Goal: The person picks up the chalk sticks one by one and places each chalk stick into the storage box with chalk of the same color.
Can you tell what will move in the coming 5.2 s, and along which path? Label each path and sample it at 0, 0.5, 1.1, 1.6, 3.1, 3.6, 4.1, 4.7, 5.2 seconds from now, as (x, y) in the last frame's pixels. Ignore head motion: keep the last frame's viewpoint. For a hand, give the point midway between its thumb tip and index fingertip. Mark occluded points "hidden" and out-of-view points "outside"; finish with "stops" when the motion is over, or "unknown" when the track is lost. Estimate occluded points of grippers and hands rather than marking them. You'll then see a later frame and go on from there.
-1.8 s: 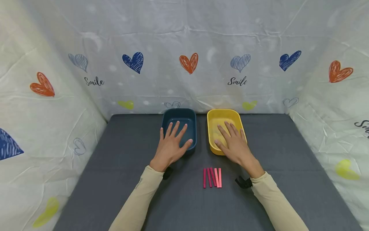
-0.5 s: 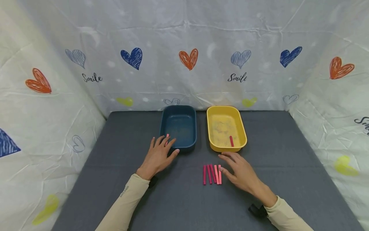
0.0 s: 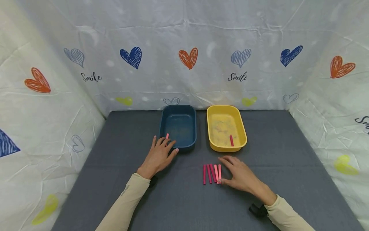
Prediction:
light pink chalk stick: (220, 174) (220, 174) (220, 174) (220, 174) (215, 149) (210, 136) (197, 127) (183, 125) (177, 124)
right hand: (207, 167) (207, 172) (207, 172) (207, 171) (203, 149) (198, 136) (186, 127) (173, 125) (166, 124)

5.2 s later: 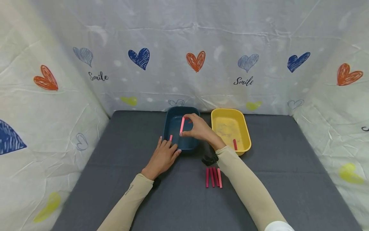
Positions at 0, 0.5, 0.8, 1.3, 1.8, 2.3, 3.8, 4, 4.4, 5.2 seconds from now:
light pink chalk stick: (182, 126) (179, 129) (178, 131) (177, 133) (176, 135) stops
right hand: (171, 125) (168, 128) (167, 130) (166, 132) (166, 134) (166, 127) (183, 136) (187, 139) (193, 147) (204, 163)

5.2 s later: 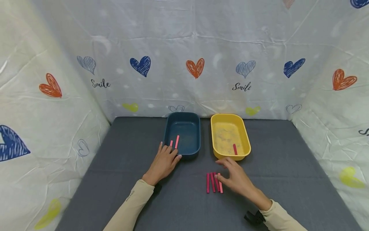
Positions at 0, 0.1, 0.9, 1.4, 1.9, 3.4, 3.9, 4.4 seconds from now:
light pink chalk stick: (221, 185) (221, 185) (221, 185) (220, 182) (219, 182) (222, 173) (222, 167) (216, 156)
right hand: (204, 167) (204, 169) (207, 178) (208, 181) (208, 181) (210, 172) (210, 166) (204, 155)

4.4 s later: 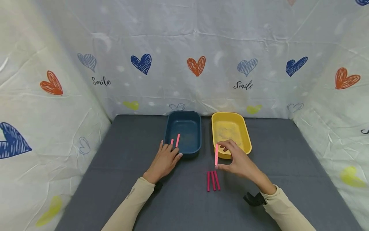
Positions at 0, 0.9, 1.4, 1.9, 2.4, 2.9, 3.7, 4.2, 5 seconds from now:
light pink chalk stick: (216, 155) (202, 137) (193, 130) (186, 125) (180, 126) (178, 128) (177, 135) (175, 136) (175, 137)
right hand: (204, 154) (190, 137) (182, 129) (175, 124) (170, 125) (167, 127) (166, 133) (166, 133) (170, 124)

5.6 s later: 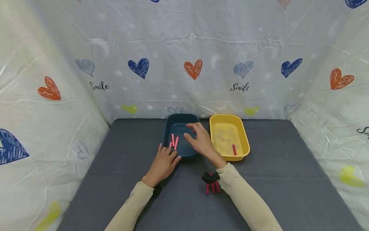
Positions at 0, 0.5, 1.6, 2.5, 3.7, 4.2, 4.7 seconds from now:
left hand: (168, 155) (168, 155) (169, 155) (169, 155) (170, 151) (180, 155) (193, 170)
right hand: (175, 129) (186, 133) (210, 145) (220, 154) (222, 156) stops

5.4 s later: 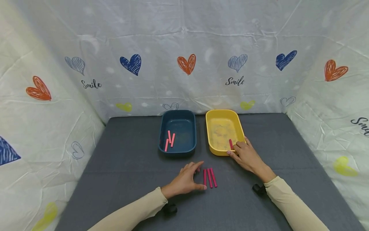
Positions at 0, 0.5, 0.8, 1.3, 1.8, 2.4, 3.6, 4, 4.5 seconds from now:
dark red chalk stick: (205, 178) (205, 178) (205, 178) (205, 179) (204, 180) (204, 179) (204, 178) (204, 175) (204, 169)

